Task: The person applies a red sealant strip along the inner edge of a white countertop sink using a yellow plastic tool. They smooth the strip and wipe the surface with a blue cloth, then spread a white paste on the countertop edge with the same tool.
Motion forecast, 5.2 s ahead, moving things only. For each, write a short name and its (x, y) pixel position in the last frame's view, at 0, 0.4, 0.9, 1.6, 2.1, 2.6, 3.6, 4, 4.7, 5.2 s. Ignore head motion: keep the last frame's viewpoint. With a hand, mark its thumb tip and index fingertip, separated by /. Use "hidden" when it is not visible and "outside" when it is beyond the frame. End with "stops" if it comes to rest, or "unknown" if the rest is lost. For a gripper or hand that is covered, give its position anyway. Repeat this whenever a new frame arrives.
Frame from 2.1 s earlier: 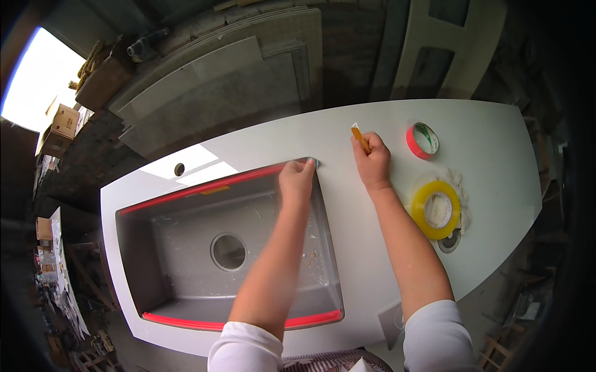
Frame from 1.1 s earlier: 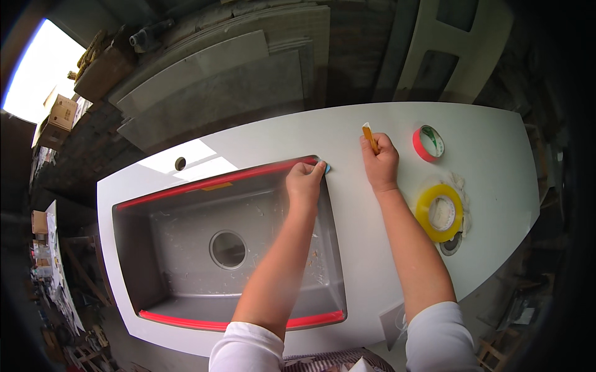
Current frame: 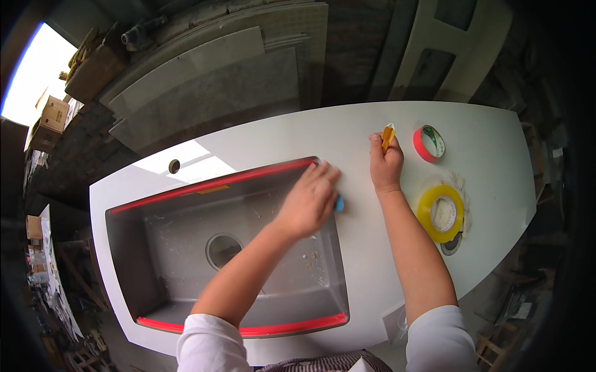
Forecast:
yellow plastic spatula: (387, 139) (390, 140) (403, 135) (402, 132) (401, 133) (385, 133) (289, 164) (296, 161) (288, 163) (314, 151)
blue sanding cloth strip: (339, 203) (347, 210) (392, 240) stops
left hand: (329, 195)/(334, 179) (337, 203)/(332, 201) (350, 206)/(352, 188) (222, 200)/(213, 168) (208, 210)/(188, 183) (219, 262)/(212, 266) (152, 336)/(143, 333) unknown
right hand: (373, 136)/(374, 140) (374, 137)/(374, 140) (383, 134)/(380, 139) (384, 132)/(380, 136) (384, 132)/(383, 136) (373, 139)/(371, 140) (309, 169)/(300, 161) (314, 166)/(306, 160) (307, 164)/(299, 158) (338, 154)/(330, 148)

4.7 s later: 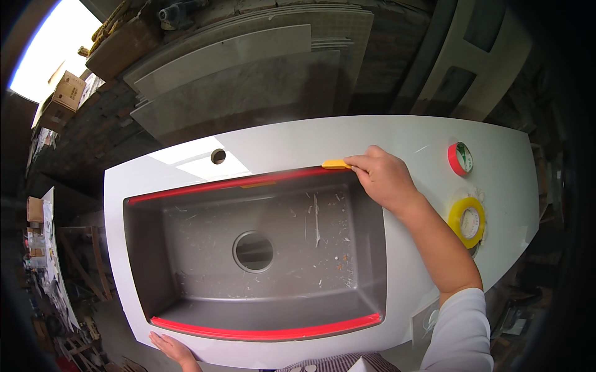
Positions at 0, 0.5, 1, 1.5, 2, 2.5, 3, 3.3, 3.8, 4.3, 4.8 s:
yellow plastic spatula: (340, 165) (369, 155) (412, 196) (388, 251) (449, 306) (431, 324) (434, 320) (342, 338) (210, 303) (194, 269) (156, 217)
right hand: (359, 167)/(352, 161) (392, 161)/(385, 154) (429, 204)/(429, 202) (404, 261)/(405, 260) (453, 317)/(454, 310) (436, 330)/(437, 326) (438, 329)/(435, 326) (355, 342)/(347, 341) (218, 310)/(216, 305) (198, 274)/(198, 270) (167, 224)/(160, 215)

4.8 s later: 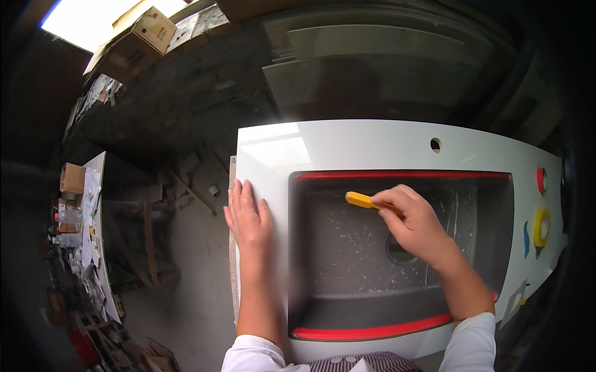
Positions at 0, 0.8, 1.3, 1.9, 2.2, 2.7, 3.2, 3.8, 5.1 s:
yellow plastic spatula: (367, 202) (309, 170) (332, 169) (315, 168) (340, 168) (335, 171) (359, 168) (337, 168) (476, 282)
right hand: (387, 210)/(379, 199) (331, 178)/(317, 174) (357, 182)/(343, 174) (339, 178)/(325, 173) (365, 178)/(349, 172) (361, 182)/(345, 174) (380, 178)/(367, 171) (362, 176)/(347, 169) (481, 293)/(481, 281)

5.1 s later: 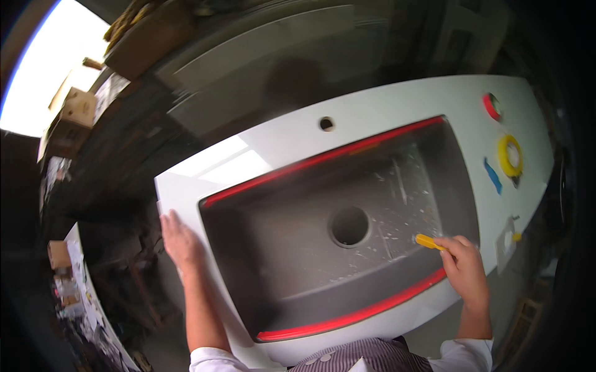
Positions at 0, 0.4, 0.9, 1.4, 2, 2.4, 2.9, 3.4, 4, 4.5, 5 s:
yellow plastic spatula: (432, 244) (506, 241) (502, 246) (502, 227) (416, 269) (381, 293) (344, 321) (307, 327) (298, 350) (204, 356) (207, 337)
blue sanding cloth strip: (493, 176) (493, 176) (493, 176) (493, 176) (493, 176) (493, 176) (493, 176) (493, 176) (493, 176) (490, 152) (487, 136)
left hand: (180, 228)/(169, 213) (167, 223)/(158, 209) (164, 220)/(155, 207) (185, 220)/(171, 206) (232, 324)/(213, 311) outside/(326, 360) (287, 356)/(265, 337) (247, 336)/(220, 334) (319, 349)/(318, 346) (215, 351)/(222, 350) (223, 337)/(225, 338)
right hand: (443, 253)/(438, 241) (508, 250)/(510, 245) (506, 250)/(506, 248) (509, 232)/(504, 228) (430, 265)/(418, 267) (392, 286)/(384, 287) (354, 316)/(347, 317) (315, 328)/(308, 323) (308, 356)/(303, 352) (481, 166)/(483, 155) (483, 139)/(485, 128)

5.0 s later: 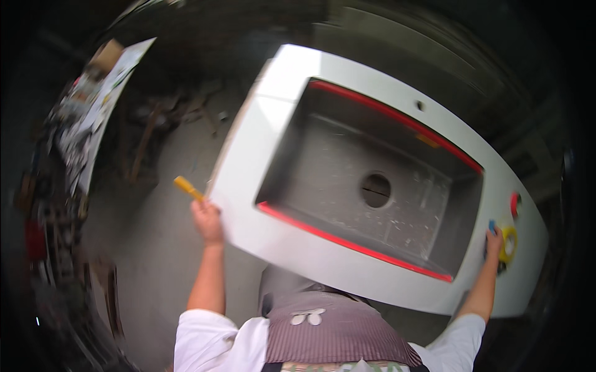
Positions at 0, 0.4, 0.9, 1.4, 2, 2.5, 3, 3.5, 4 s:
yellow plastic spatula: (192, 191) (197, 196) stops
blue sanding cloth strip: (493, 227) (355, 192) (275, 206) (274, 203) (271, 204) (268, 204) (266, 209) (267, 217) (267, 216)
left hand: (206, 201)/(206, 203) (211, 205)/(212, 205) (216, 208)/(216, 208) stops
right hand: (488, 230)/(494, 224) (360, 187)/(361, 185) (267, 215)/(270, 211) (263, 205)/(269, 203) (260, 208)/(266, 206) (263, 208)/(270, 205) (264, 208)/(271, 206) (263, 216)/(273, 213) (263, 216)/(275, 213)

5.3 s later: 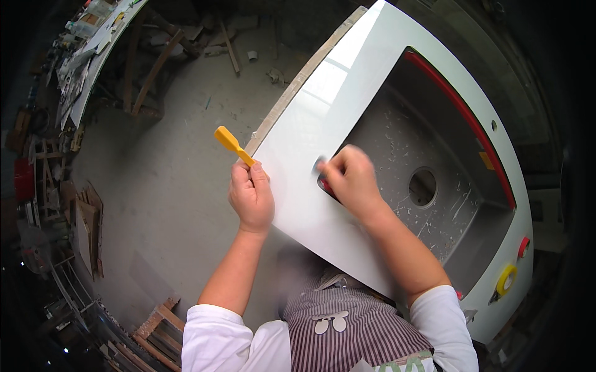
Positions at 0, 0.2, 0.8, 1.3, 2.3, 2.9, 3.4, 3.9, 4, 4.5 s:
yellow plastic spatula: (236, 147) (230, 151) (232, 152) (348, 197) (340, 173) (328, 172) (332, 162) (328, 171) (327, 171) (331, 161)
blue sanding cloth strip: (319, 166) (332, 195) (332, 242) (362, 246) stops
left hand: (255, 165)/(257, 167) (250, 168)/(253, 168) (253, 168)/(256, 169) (347, 231)/(347, 227) (285, 176)/(267, 150) unknown
right hand: (324, 165)/(340, 171) (324, 173)/(330, 180) (332, 242)/(343, 233) (346, 219)/(334, 203) (356, 169)/(347, 161) (341, 160)/(341, 157) (347, 150)/(348, 147) (343, 160)/(344, 157) (340, 158)/(342, 155) (348, 147)/(348, 147)

